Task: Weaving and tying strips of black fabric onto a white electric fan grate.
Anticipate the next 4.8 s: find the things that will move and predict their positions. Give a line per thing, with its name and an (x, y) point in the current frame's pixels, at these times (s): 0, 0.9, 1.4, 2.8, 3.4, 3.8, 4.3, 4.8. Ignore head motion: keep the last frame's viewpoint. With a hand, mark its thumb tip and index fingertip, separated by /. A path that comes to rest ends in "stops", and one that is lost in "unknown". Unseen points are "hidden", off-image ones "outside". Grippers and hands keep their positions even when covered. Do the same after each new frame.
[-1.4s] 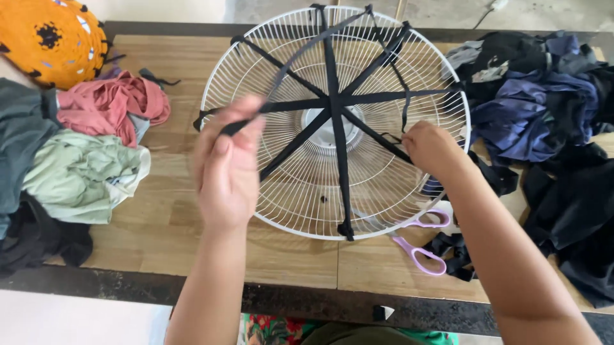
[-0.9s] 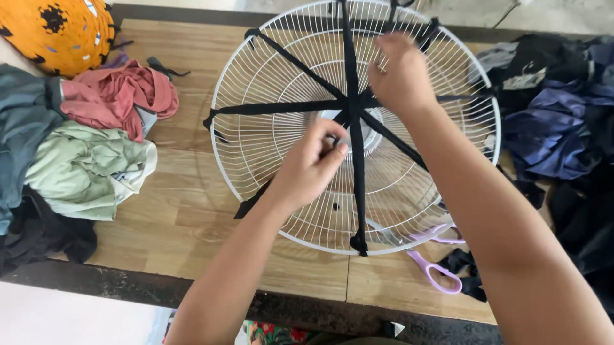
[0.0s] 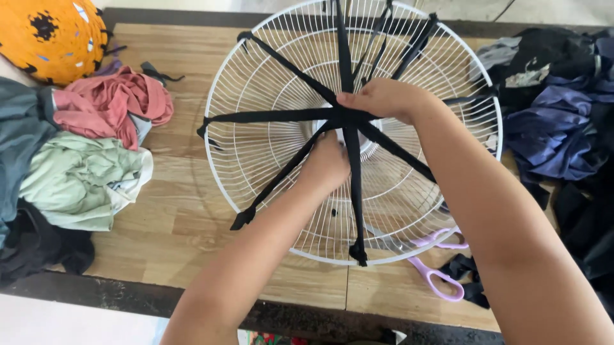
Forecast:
white wire fan grate: (351, 127) (356, 151) (343, 178) (366, 154) stops
thin black fabric strip: (372, 59) (348, 158) (320, 168) (367, 170) (374, 156) (363, 154) (359, 153) (354, 155)
left hand: (350, 146)/(337, 134) (328, 221)/(322, 222) (365, 251)/(360, 229) (359, 220)/(364, 217) (350, 162)/(360, 160) (359, 168)/(374, 167) (359, 180)/(362, 175) (350, 174)/(350, 173)
right hand: (337, 95)/(360, 110) (352, 292)/(345, 241) (375, 214)/(353, 211) (369, 216)/(378, 223) (387, 204)/(382, 194) (387, 204)/(379, 213) (392, 200)/(388, 188) (401, 198)/(393, 186)

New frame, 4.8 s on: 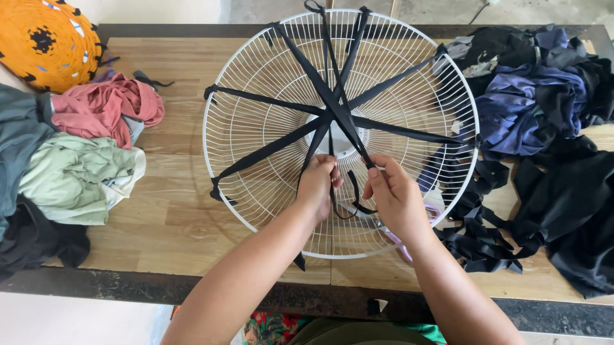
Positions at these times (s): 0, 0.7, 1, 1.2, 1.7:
thin black fabric strip: (331, 139) (330, 134) (345, 132) (344, 133) (334, 137)
left hand: (329, 159)/(330, 160) (328, 151)/(335, 143) (338, 149)/(355, 151) (342, 151)/(357, 155) (338, 172)/(346, 167)
right hand: (372, 172)/(365, 163) (365, 174)/(360, 166) (361, 180)/(352, 186) (356, 188)/(353, 199) (346, 200)/(344, 203)

